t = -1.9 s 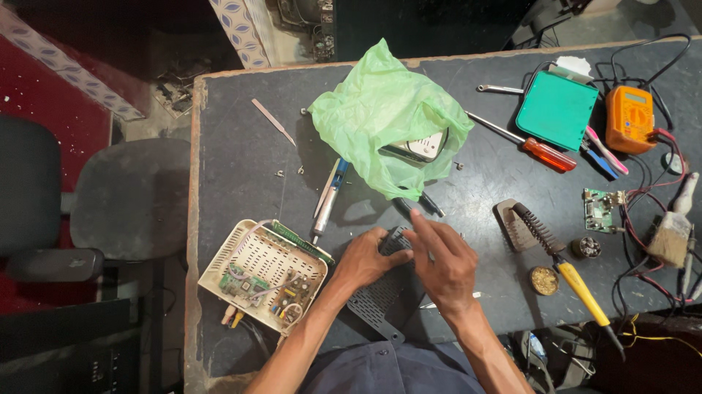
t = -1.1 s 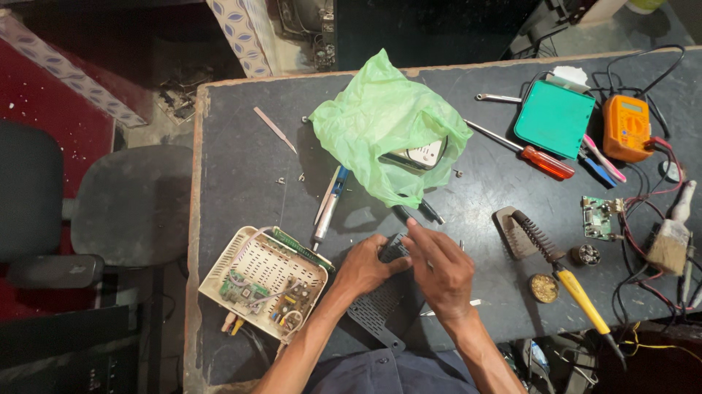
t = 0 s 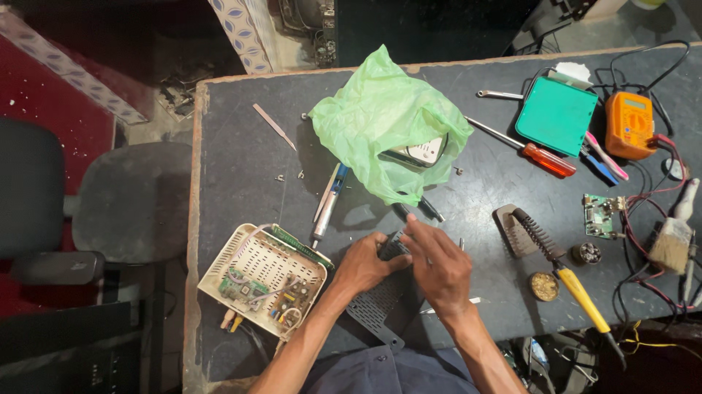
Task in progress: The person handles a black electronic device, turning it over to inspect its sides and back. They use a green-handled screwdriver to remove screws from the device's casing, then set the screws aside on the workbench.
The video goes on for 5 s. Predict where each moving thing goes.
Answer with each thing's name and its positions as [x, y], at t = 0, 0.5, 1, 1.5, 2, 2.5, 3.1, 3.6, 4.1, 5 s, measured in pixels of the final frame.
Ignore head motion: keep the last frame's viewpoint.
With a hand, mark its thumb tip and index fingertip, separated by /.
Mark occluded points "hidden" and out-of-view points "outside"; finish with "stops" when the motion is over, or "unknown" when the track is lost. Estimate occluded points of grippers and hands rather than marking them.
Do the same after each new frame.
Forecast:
black perforated electronic device: [387, 293] [389, 293] [386, 294] [385, 294] [391, 296] [300, 278] [250, 279] [247, 278] [267, 281] [399, 285]
green-handled screwdriver: hidden hidden hidden hidden [439, 227] [464, 282] stops
green plastic bag with contents: [389, 126] [389, 126] [389, 126] [389, 126] [389, 126] [391, 115] [439, 119] [451, 115] stops
left hand: [411, 263]/[388, 250] [410, 263]/[387, 250] [408, 261]/[387, 251] [409, 262]/[387, 249] [407, 265]/[384, 252] [294, 246]/[273, 231] [215, 257]/[208, 254] [210, 257]/[202, 254] [237, 261]/[225, 248] [376, 280]/[359, 247]
right hand: [410, 237]/[410, 211] [417, 238]/[410, 211] [406, 238]/[407, 210] [412, 237]/[409, 214] [440, 220]/[445, 205] [396, 165]/[401, 166] [547, 80]/[545, 80] [395, 192]/[388, 174] [354, 199]/[356, 196] [458, 255]/[453, 251]

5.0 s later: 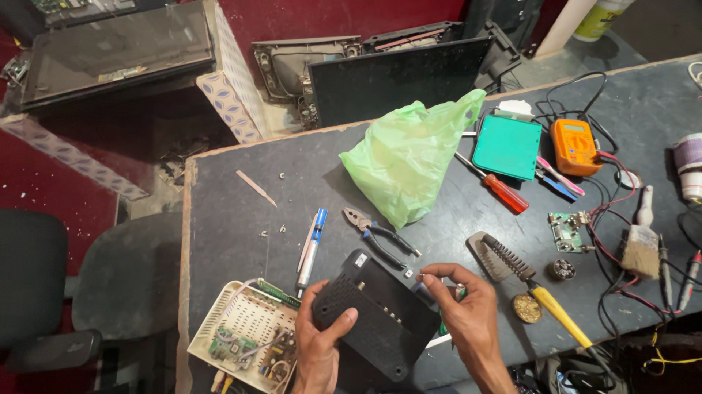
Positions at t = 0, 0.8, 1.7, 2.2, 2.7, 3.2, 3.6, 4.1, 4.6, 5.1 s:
black perforated electronic device: [376, 314] [369, 298] [370, 293] stops
green-handled screwdriver: [457, 294] [457, 294] [467, 296] [445, 292] stops
left hand: [353, 312]/[337, 283] [346, 294]/[331, 279] [347, 289]/[333, 276] [350, 289]/[336, 276] stops
right hand: [427, 279]/[423, 275] [434, 304]/[432, 300] [457, 298]/[460, 264] [443, 294]/[445, 274] [440, 292]/[442, 271] [439, 292]/[443, 271] [435, 293]/[443, 271] [436, 292]/[442, 269] stops

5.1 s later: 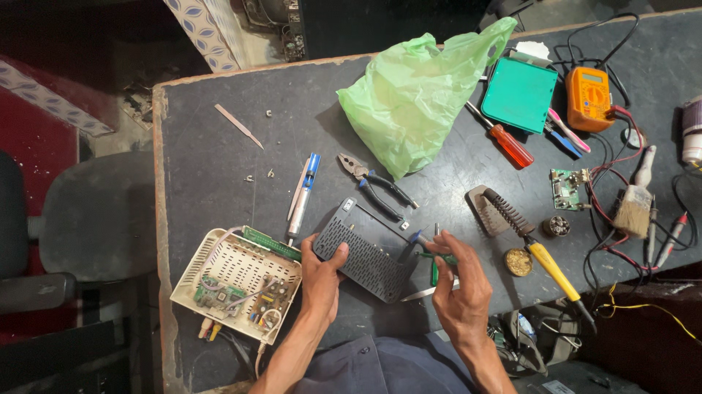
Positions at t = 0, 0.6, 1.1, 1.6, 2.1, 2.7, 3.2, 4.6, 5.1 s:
right hand: [439, 259]/[443, 232] [440, 261]/[454, 230] [443, 260]/[458, 231] [433, 257]/[454, 229] [434, 256]/[447, 232] [445, 257]/[469, 232] [440, 256]/[456, 233] [437, 259]/[459, 230] [432, 257]/[454, 227]

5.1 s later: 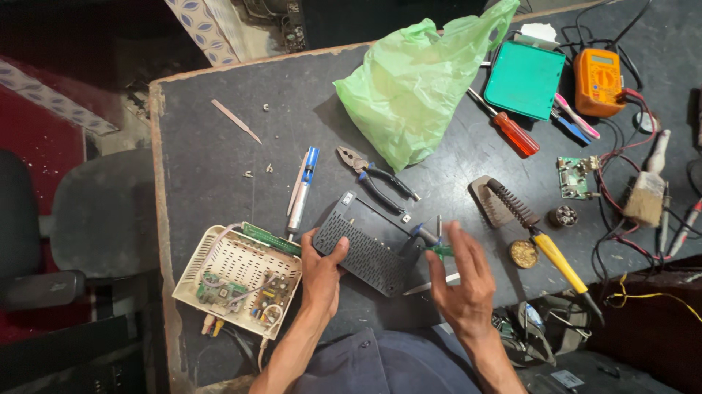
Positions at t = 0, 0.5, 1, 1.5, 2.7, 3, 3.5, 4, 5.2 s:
black perforated electronic device: [365, 244] [365, 245] [366, 244] [367, 244] [366, 245] [365, 242] [358, 231] [361, 229] [376, 276]
green-handled screwdriver: [441, 250] [449, 251] [445, 253] [442, 254] [436, 253] [442, 252] [486, 254] [489, 255] [419, 228]
left hand: [344, 241]/[327, 228] [346, 241]/[328, 227] [345, 241]/[328, 227] [346, 240]/[329, 227] [346, 241]/[329, 227] [347, 242]/[329, 227] [351, 249]/[323, 222] [358, 252]/[344, 220] [354, 251]/[346, 236]
right hand: [433, 253]/[453, 223] [444, 249]/[468, 226] [440, 252]/[459, 228] [438, 257]/[454, 231] [430, 254]/[441, 228] [438, 252]/[454, 226] [486, 249]/[518, 227] [484, 252]/[516, 228] [420, 228]/[433, 194]

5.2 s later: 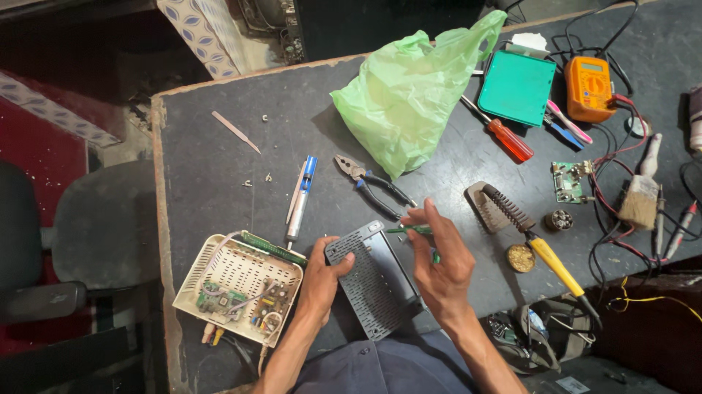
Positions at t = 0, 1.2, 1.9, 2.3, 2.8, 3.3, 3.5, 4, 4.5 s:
green-handled screwdriver: [414, 230] [394, 217] [386, 217] [386, 216] [388, 215] [389, 216] [390, 218] [406, 220] [405, 224]
right hand: [414, 231]/[425, 197] [387, 217]/[394, 182] [383, 222]/[385, 187] [379, 220]/[386, 188] [381, 218]/[386, 186] [378, 220]/[383, 187] [382, 218]/[386, 183] [403, 217]/[418, 187] [401, 221]/[414, 193]

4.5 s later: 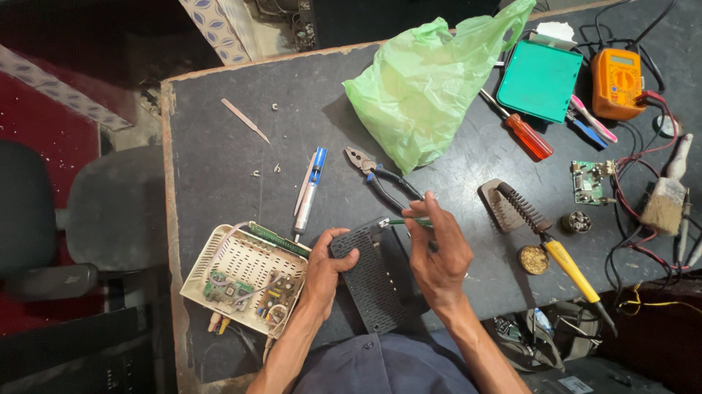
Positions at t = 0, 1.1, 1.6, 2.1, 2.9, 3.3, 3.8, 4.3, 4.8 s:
green-handled screwdriver: [415, 222] [387, 220] [389, 213] [395, 211] [393, 215] [388, 209] [391, 212] [402, 203] [397, 214]
right hand: [410, 219]/[426, 191] [391, 226]/[393, 199] [386, 215]/[386, 184] [387, 212]/[394, 187] [391, 216]/[387, 186] [386, 211]/[386, 189] [388, 213]/[383, 188] [394, 203]/[400, 173] [386, 212]/[393, 186]

